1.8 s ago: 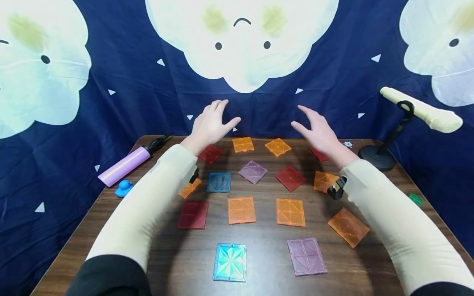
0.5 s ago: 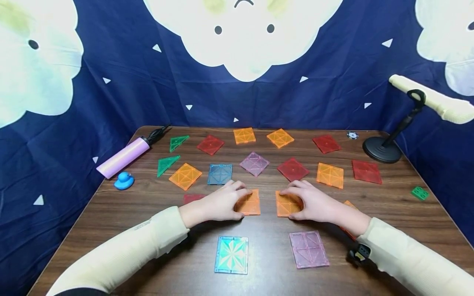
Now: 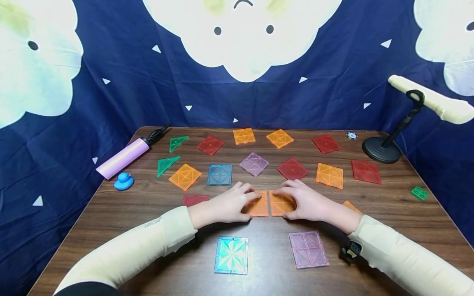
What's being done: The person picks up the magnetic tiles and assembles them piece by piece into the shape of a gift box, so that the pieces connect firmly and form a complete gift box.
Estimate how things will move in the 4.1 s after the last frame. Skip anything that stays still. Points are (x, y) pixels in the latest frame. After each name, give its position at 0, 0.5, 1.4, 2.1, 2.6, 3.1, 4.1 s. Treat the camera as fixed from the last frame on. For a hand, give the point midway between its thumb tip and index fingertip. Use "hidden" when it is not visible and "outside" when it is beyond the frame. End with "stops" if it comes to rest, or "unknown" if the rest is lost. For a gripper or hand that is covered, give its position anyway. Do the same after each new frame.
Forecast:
red square magnetic tile: (293, 170) (293, 170) (282, 178) stops
purple square magnetic tile: (254, 164) (254, 164) (254, 164) (254, 164) (258, 164) (255, 172) (254, 178)
right hand: (272, 205) (277, 188) (273, 182) (273, 199) (273, 204) (273, 204) (287, 181)

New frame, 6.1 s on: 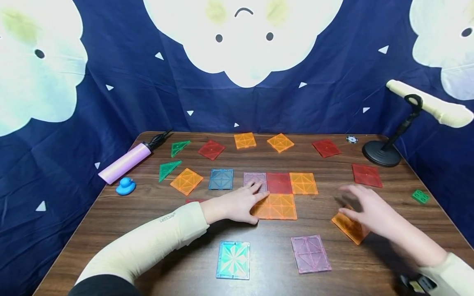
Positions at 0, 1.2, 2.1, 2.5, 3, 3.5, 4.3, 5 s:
orange square magnetic tile: (351, 225) (309, 207) (306, 207) (308, 203) stops
blue square magnetic tile: (221, 179) (221, 179) (224, 183) (231, 191) (233, 199) (232, 199) (232, 199) (237, 200)
orange square magnetic tile: (187, 182) (187, 182) (187, 182) (187, 182) (187, 182) (190, 179) (229, 173) (235, 177)
right hand: (332, 200) (299, 212) (293, 207) stops

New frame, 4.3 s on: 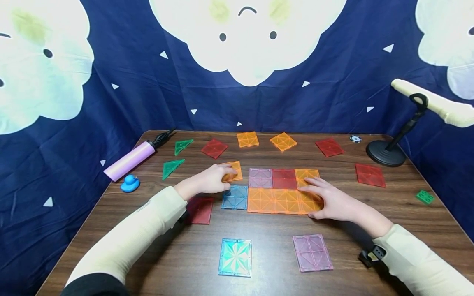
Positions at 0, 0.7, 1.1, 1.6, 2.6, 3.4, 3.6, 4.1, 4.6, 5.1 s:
orange square magnetic tile: (283, 141) (283, 141) (283, 141) (281, 142) (282, 158) stops
orange square magnetic tile: (247, 140) (247, 140) (247, 140) (247, 140) (247, 140) (247, 140) (249, 140) (256, 145) (259, 154) (260, 160)
left hand: (227, 180) (239, 194) stops

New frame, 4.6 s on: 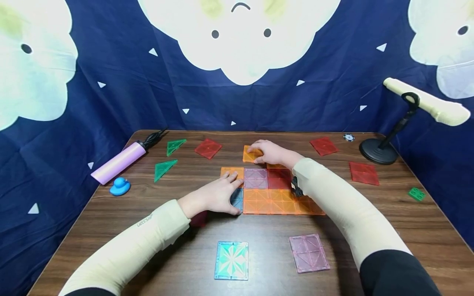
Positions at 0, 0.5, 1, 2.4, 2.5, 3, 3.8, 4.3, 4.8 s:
purple square magnetic tile: (309, 252) (309, 252) (309, 252) (303, 244) (300, 240) (292, 230) stops
blue square magnetic tile: (232, 260) (232, 260) (232, 260) (232, 260) (232, 260) (232, 260) (238, 265) (250, 253) (262, 231)
right hand: (244, 158) (249, 161) (282, 185) (298, 199) (298, 199) unknown

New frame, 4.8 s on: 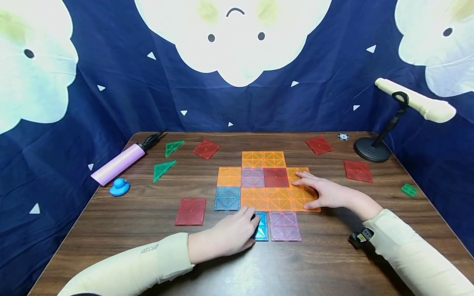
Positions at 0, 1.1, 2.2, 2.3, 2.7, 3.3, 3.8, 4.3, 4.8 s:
orange square magnetic tile: (298, 176) (299, 177) (295, 168) (294, 168) stops
orange square magnetic tile: (304, 199) (305, 198) (300, 190) (299, 190) (296, 188) stops
blue square magnetic tile: (227, 198) (227, 198) (227, 198) (227, 198) (227, 198) (227, 198) (227, 198) (233, 193) (238, 190)
orange square magnetic tile: (230, 177) (230, 177) (230, 177) (230, 177) (230, 177) (230, 177) (230, 177) (233, 170) (237, 167)
purple square magnetic tile: (284, 226) (284, 226) (288, 208) stops
blue square magnetic tile: (257, 226) (265, 233) hidden hidden (245, 204) (256, 206) stops
left hand: (251, 230) (267, 226) (271, 209) (273, 208) (275, 214) (227, 174) (212, 176) (217, 173) (228, 176)

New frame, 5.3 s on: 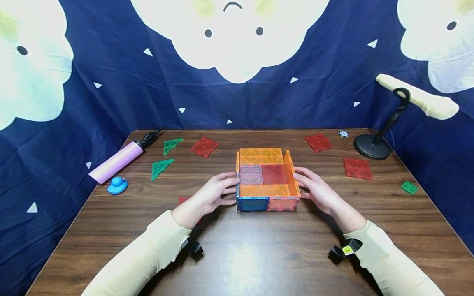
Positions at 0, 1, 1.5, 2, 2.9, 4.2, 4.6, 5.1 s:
orange square magnetic tile: (252, 192) (251, 192) (242, 178) (238, 175) (244, 175) stops
orange square magnetic tile: (277, 192) (276, 193) (255, 193) (241, 194) (245, 193) stops
red square magnetic tile: (274, 174) (275, 176) (271, 181) (265, 189) (270, 192) stops
purple square magnetic tile: (251, 174) (252, 175) (258, 169) (261, 173) (268, 176) stops
orange square magnetic tile: (289, 165) (290, 167) (288, 184) (270, 201) (274, 204) stops
orange square magnetic tile: (294, 186) (294, 188) (266, 203) (241, 206) stops
blue square magnetic tile: (238, 189) (237, 187) (233, 163) (236, 159) (244, 158) stops
orange square magnetic tile: (238, 164) (240, 164) (251, 154) (260, 156) (268, 158) stops
orange square magnetic tile: (272, 156) (274, 157) (287, 168) (293, 191) (288, 188) stops
orange square magnetic tile: (250, 156) (253, 157) (273, 157) (283, 171) (283, 166) stops
purple square magnetic tile: (283, 204) (281, 206) (245, 201) (226, 194) (229, 191) stops
blue square magnetic tile: (253, 204) (252, 204) (229, 181) (224, 169) (231, 165) stops
left hand: (231, 178) (231, 187) (219, 164) (214, 157) (222, 176) stops
right hand: (287, 171) (288, 155) (293, 175) (290, 176) (302, 173) (290, 159) (304, 144) (308, 144)

